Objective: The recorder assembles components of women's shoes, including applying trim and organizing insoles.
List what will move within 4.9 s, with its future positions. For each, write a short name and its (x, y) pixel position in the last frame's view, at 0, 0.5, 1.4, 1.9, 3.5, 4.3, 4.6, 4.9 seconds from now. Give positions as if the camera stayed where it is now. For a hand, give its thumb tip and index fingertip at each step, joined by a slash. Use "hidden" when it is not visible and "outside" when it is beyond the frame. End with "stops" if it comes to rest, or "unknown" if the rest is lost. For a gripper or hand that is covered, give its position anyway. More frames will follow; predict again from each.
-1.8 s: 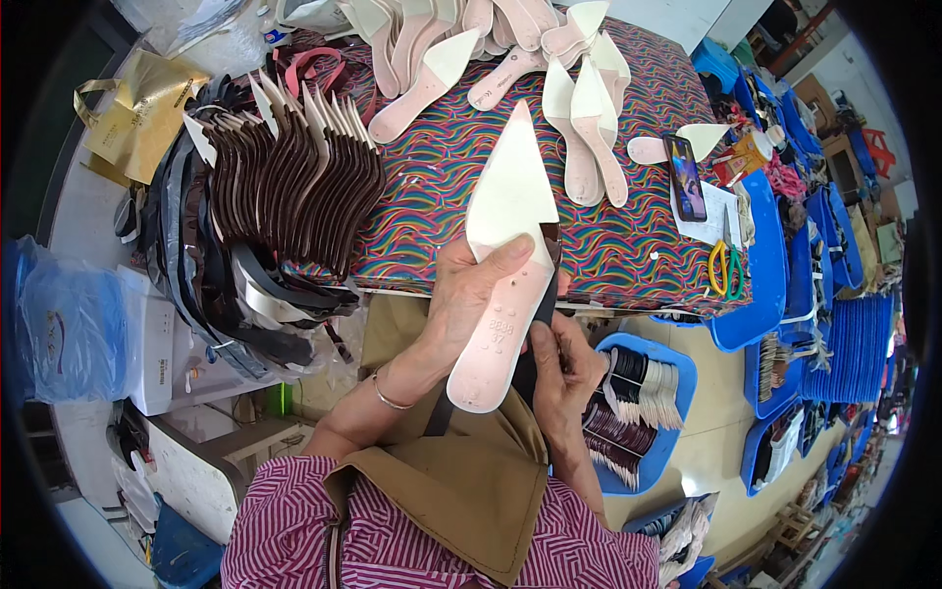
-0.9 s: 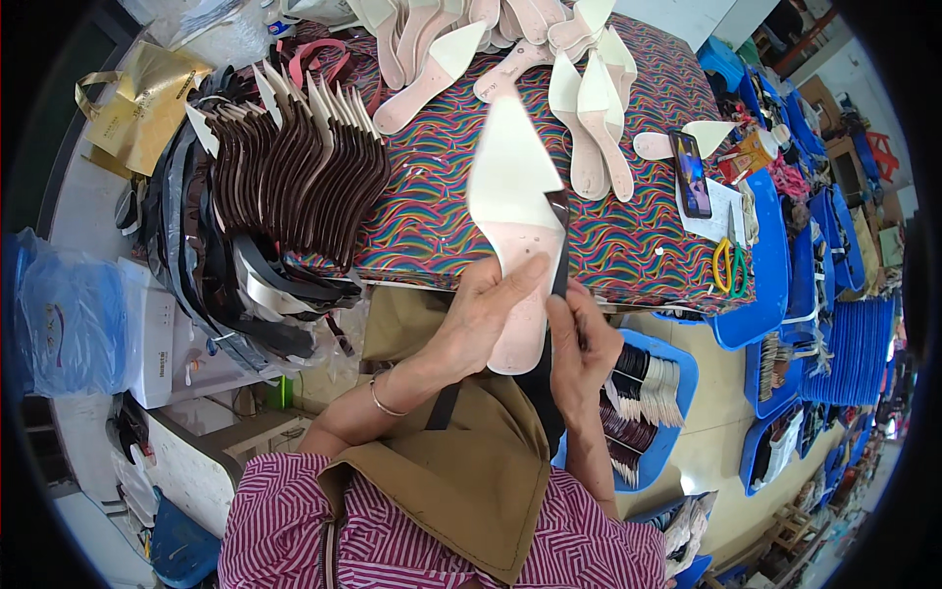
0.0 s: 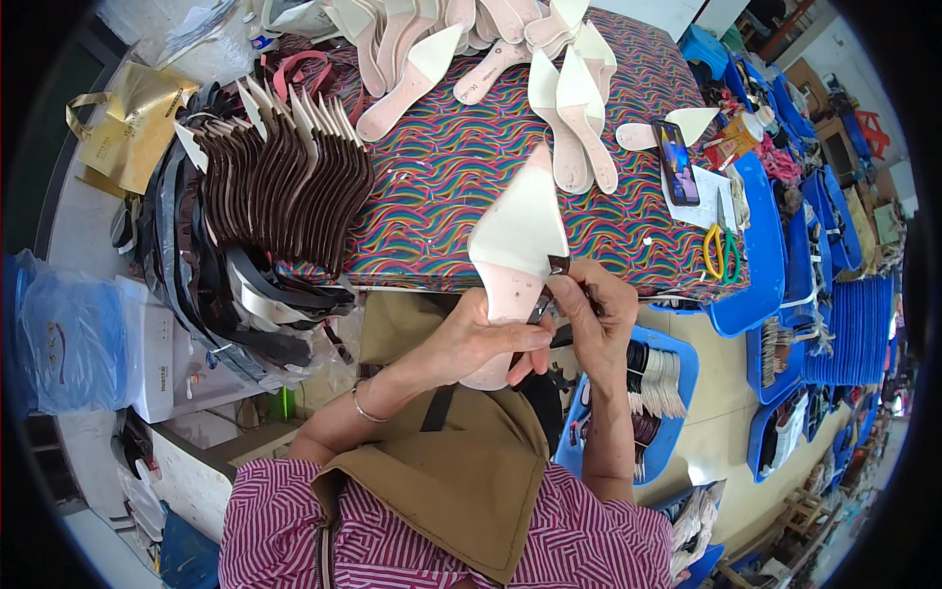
pointed pink and cream insole: (517, 271) (517, 278) (518, 275) (384, 188) (510, 325) (487, 327) (498, 337) (493, 309)
glossy brown trim strip: (543, 302) (545, 303) (544, 302) (494, 330) (551, 316) (504, 250) (522, 227) (518, 215)
small brown trim offcut: (595, 300) (600, 306) (598, 286) hidden (679, 301) hidden hidden hidden
left hand: (548, 331)/(551, 332) (542, 340)/(542, 342) (547, 342)/(545, 343) (446, 191)/(464, 203) (468, 353)/(458, 333) (503, 236)/(529, 244) (524, 266)/(547, 235) (525, 298)/(546, 283)
right hand: (550, 290)/(551, 282) (564, 291)/(569, 279) (551, 283)/(562, 277) (521, 352)/(519, 327) (621, 313)/(630, 302) (511, 330)/(512, 321) (508, 333)/(518, 334) (516, 316)/(526, 315)

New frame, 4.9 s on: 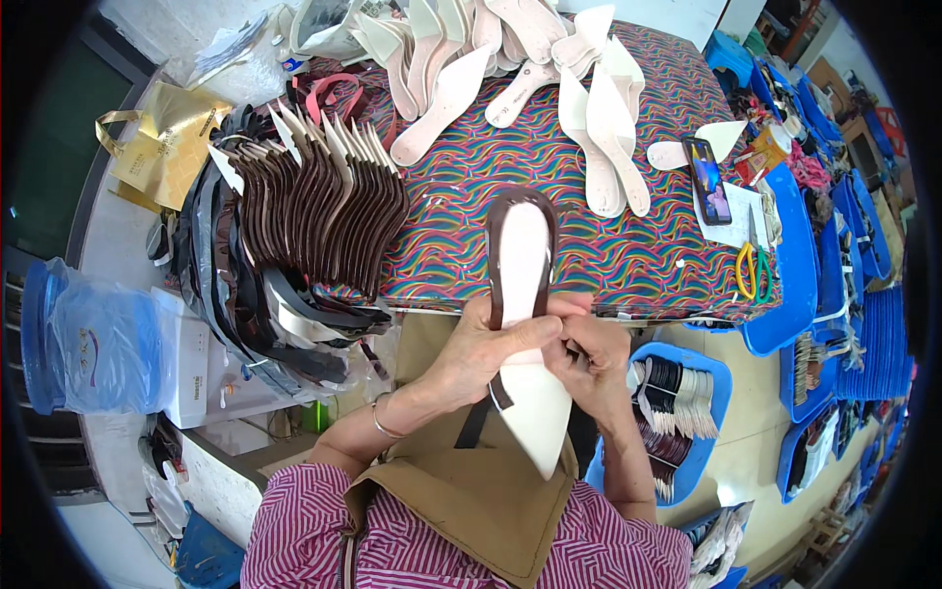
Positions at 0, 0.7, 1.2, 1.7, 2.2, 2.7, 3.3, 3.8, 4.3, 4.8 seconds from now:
pointed pink and cream insole: (524, 336) (455, 289) (442, 321) (449, 339) (459, 335) (459, 335) (491, 344) (517, 363) (527, 364) (527, 328)
glossy brown trim strip: (549, 243) (472, 210) (413, 223) (409, 254) (436, 235) (463, 246) (510, 258) (518, 302) (530, 307) (527, 276)
small brown trim offcut: hidden (558, 383) (555, 377) (552, 370) (549, 363) hidden hidden hidden (605, 291) (607, 243)
left hand: (556, 325)/(576, 310) (490, 275)/(500, 275) (439, 264)/(454, 274) (435, 290)/(454, 295) (476, 306)/(489, 305) (482, 319)/(493, 337) (514, 338)/(533, 306) (532, 378)/(544, 368) (550, 369)/(554, 364) (502, 293)/(570, 322)
right hand: (547, 341)/(557, 341) (549, 365)/(544, 354) (529, 363)/(492, 373) (522, 347)/(499, 346) (538, 360)/(536, 346) (523, 381)/(530, 378) (527, 362)/(547, 386) (538, 287)/(543, 311) (571, 279)/(563, 298) (578, 232)/(574, 250)

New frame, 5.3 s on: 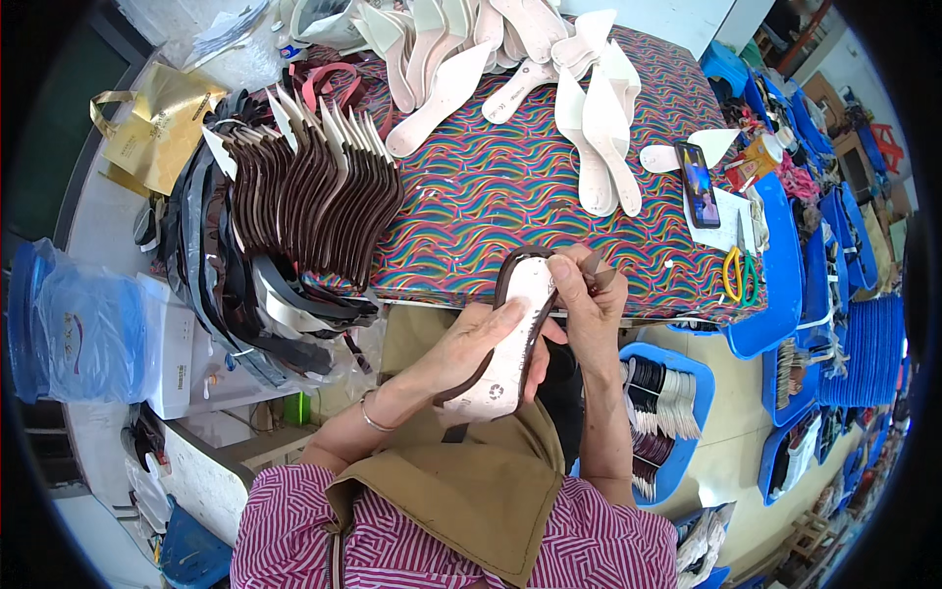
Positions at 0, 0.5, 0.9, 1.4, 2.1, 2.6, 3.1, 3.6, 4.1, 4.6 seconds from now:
pointed pink and cream insole: (508, 342) (483, 302) (509, 278) (532, 271) hidden hidden hidden hidden hidden hidden
glossy brown trim strip: (505, 275) (461, 211) (472, 196) (469, 215) hidden hidden hidden hidden hidden hidden
stack of brown-trimmed insoles: (344, 191) (344, 191) (344, 191) (344, 191) (334, 192) (336, 193) (485, 202) (500, 205) (504, 208) (516, 212)
small brown trim offcut: (596, 268) (550, 333) (581, 334) (603, 285) (608, 247) (610, 229) stops
left hand: (517, 301)/(559, 339) (483, 226)/(518, 270) (466, 217)/(518, 228) (451, 280)/(453, 266) (318, 186)/(287, 175) (325, 199)/(294, 169) (457, 219)/(429, 176) (489, 223)/(471, 195) (481, 221)/(474, 192) (491, 227)/(482, 197)
right hand: (554, 263)/(545, 280) (518, 321)/(516, 322) (544, 314)/(543, 335) (570, 276)/(548, 279) (598, 206)/(615, 197) (364, 204)/(384, 183) (536, 216)/(557, 183) (517, 182)/(555, 137) (508, 168)/(516, 151) (572, 189)/(590, 178)

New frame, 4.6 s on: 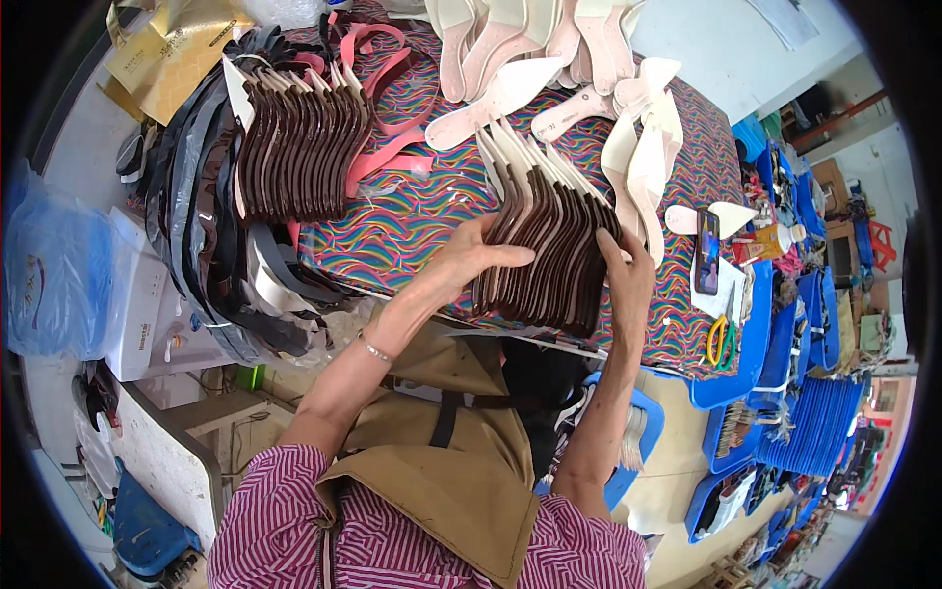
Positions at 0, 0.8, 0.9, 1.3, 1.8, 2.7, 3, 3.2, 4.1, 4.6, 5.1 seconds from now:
stack of brown-trimmed insoles: (548, 243) (555, 217) (550, 226) (555, 225) stops
stack of brown-trimmed insoles: (299, 147) (299, 147) (299, 147) (299, 147) (299, 147) (311, 146) (313, 141) (309, 150) (371, 174) (409, 192) (401, 198)
left hand: (528, 257)/(517, 218) (539, 244)/(539, 201) (542, 229)/(538, 195) (549, 216)/(541, 191) (547, 192)/(527, 191) (291, 155)/(258, 140) (282, 166)/(269, 135) (273, 181)/(260, 137) (350, 181)/(337, 141) (387, 198)/(349, 139) (348, 152)/(343, 135)
right hand: (607, 237)/(622, 227) (592, 247)/(624, 211) (591, 235)/(598, 212) (589, 224)/(601, 210) (593, 232)/(618, 221) (353, 145)/(368, 150) (353, 146)/(382, 117) (356, 163)/(386, 131) (414, 193)/(448, 152) (438, 218)/(490, 186) (379, 134)/(396, 103)

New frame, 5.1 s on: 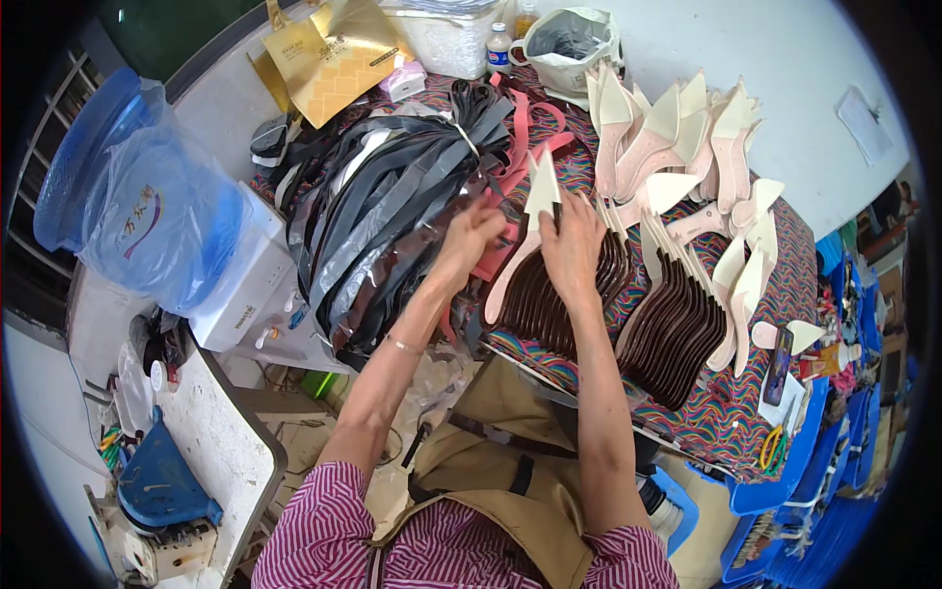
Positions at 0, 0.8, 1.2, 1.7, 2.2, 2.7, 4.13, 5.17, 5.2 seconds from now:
stack of brown-trimmed insoles: (559, 280) (560, 291) (572, 281) (597, 276) (613, 280) (614, 297) (603, 301) stops
left hand: (507, 221)/(497, 201) (497, 229)/(485, 214) (535, 268)/(526, 257) (569, 284)/(566, 254) (584, 302)/(549, 242) (586, 307)/(562, 253) (589, 309)/(566, 260) (587, 310)/(569, 248) (588, 310)/(569, 248)
right hand: (543, 214)/(560, 189) (551, 218)/(565, 183) (592, 294)/(631, 263) (581, 329)/(614, 285) (667, 281)/(682, 261) (664, 277)/(682, 261) (581, 229)/(589, 230) (620, 248)/(623, 236) (618, 245)/(620, 232)

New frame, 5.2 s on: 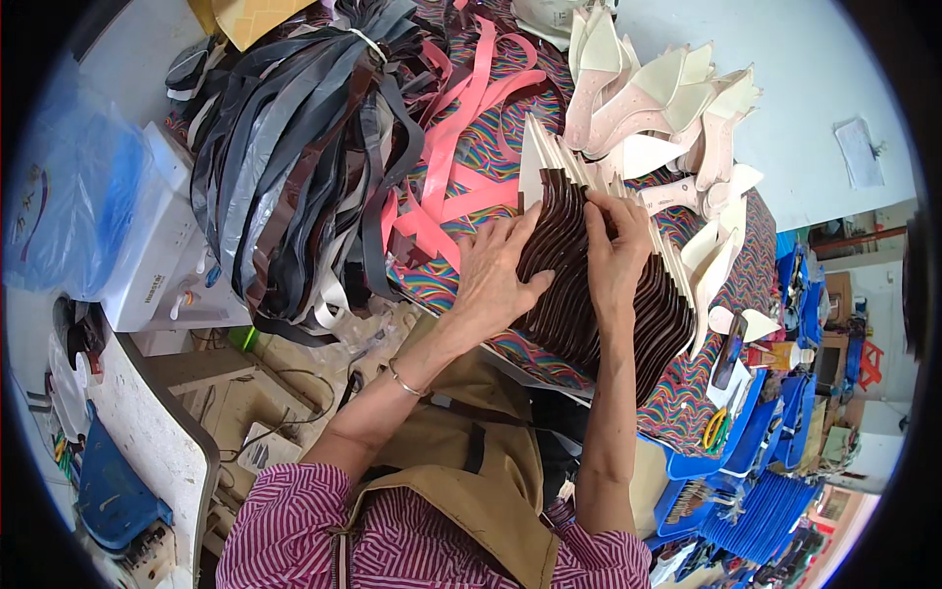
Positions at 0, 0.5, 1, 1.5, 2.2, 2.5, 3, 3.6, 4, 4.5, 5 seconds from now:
stack of brown-trimmed insoles: (567, 272) (545, 266) (547, 268) (552, 269) (552, 273) (560, 274) (568, 257) (571, 261) stops
left hand: (547, 280)/(533, 206) (535, 200)/(534, 204) (540, 197)/(537, 200) (546, 184)/(543, 196) (547, 192)/(543, 196) (549, 219)/(545, 201) (541, 236)/(546, 196) (552, 238)/(554, 198) (556, 246)/(558, 200) (554, 246)/(558, 203) (545, 239)/(544, 188)
right hand: (592, 210)/(597, 196) (552, 203)/(571, 185) (557, 183)/(572, 189) (559, 185)/(572, 188) (560, 187)/(570, 186) (569, 185)/(576, 179) (559, 172)/(545, 164) (562, 162)/(555, 159) (562, 163)/(556, 155) (572, 167)/(557, 152) (553, 157)/(550, 135)

